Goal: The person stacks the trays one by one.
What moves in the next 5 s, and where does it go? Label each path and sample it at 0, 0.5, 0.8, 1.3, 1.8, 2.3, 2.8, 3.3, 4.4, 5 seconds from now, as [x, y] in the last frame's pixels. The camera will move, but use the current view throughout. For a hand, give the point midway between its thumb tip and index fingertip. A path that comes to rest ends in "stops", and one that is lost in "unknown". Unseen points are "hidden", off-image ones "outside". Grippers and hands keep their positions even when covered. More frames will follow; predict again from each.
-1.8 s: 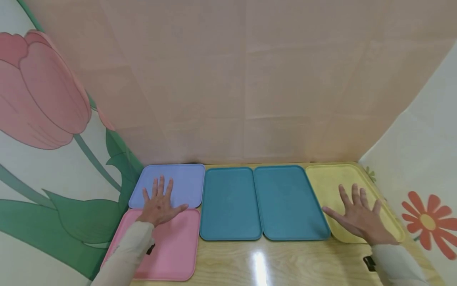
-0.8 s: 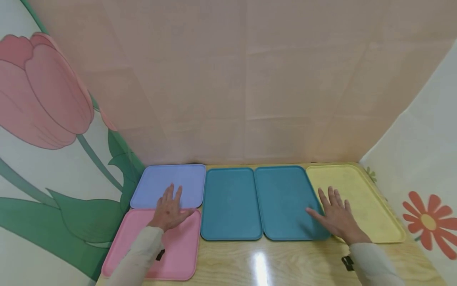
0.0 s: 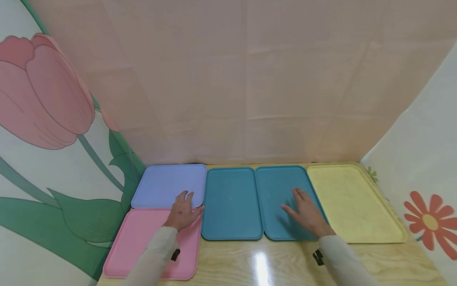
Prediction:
teal tray: [232, 203] [232, 203] [232, 203] [232, 203] [232, 203] [232, 203] [232, 203] [229, 205] [238, 202] [253, 202]
left hand: [206, 200] [210, 204] [213, 206] [214, 205] [214, 205] [213, 204] [212, 204] [210, 205] [217, 202] [231, 202]
right hand: [296, 197] [285, 202] [279, 203] [273, 204] [270, 204] [270, 203] [270, 204] [267, 204] [275, 202] [291, 202]

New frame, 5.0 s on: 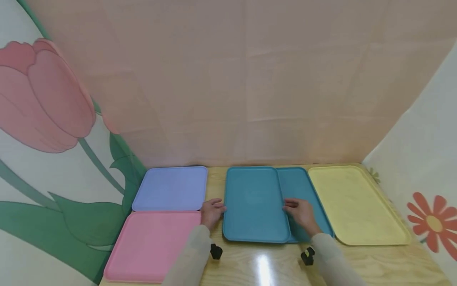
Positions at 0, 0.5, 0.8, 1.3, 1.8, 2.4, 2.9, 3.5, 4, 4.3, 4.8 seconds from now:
teal tray: [254, 204] [265, 205] [270, 208] [280, 208] [288, 205] [291, 203] [287, 204] [275, 206] [267, 208] [262, 208] [259, 208]
left hand: [232, 204] [245, 208] [249, 208] [259, 210] [269, 211] [273, 209] [267, 210] [255, 211] [247, 213] [243, 213] [239, 212]
right hand: [293, 204] [304, 206] [310, 208] [321, 209] [329, 204] [332, 202] [326, 202] [315, 207] [306, 209] [302, 209] [298, 208]

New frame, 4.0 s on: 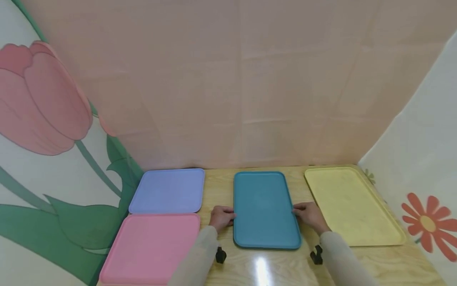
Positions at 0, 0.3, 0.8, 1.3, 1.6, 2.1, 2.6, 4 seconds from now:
yellow tray: [349, 205] [349, 205] [349, 205] [349, 205] [349, 205] [349, 205] [349, 205] [335, 209]
left hand: [244, 214] [240, 214] [237, 214] [232, 212] [239, 211] [258, 210] [266, 212] [300, 216]
right hand: [303, 210] [298, 210] [295, 209] [297, 209] [306, 207] [327, 207] [334, 213] [319, 218]

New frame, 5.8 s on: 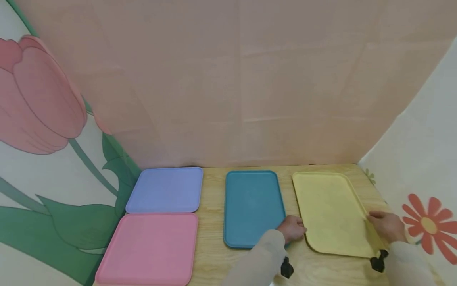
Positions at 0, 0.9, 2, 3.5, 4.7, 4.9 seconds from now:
yellow tray: [333, 213] [325, 212] [303, 208] [270, 208] [257, 207] [257, 207]
right hand: [379, 215] [366, 220] [344, 213] [309, 209] [295, 208] [295, 208]

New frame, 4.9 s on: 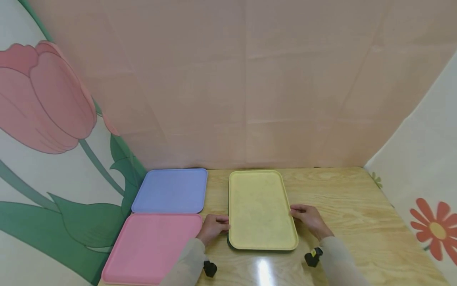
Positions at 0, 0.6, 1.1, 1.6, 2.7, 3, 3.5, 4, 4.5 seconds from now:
left hand: [239, 224] [238, 223] [237, 223] [238, 223] [200, 220] [187, 228] [159, 231] [139, 232] [126, 234]
right hand: [299, 211] [297, 211] [297, 212] [298, 212] [273, 206] [262, 210] [246, 220] [230, 226] [219, 241]

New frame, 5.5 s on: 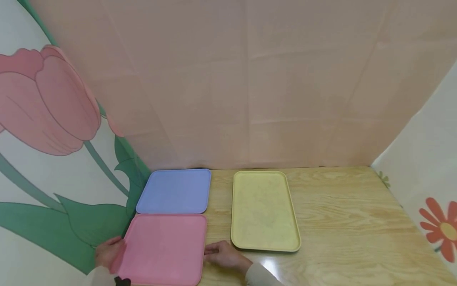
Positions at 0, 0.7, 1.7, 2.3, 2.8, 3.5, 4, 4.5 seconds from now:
pink tray: [162, 249] [163, 250] [178, 239] [191, 234] [208, 229] [226, 224] [233, 222] [241, 219]
left hand: [130, 239] [130, 246] [143, 236] [156, 230] [172, 224] [190, 218] [197, 216] [205, 213]
right hand: [212, 254] [213, 255] [229, 240] [244, 232] [262, 225] [281, 224] [287, 223] [296, 220]

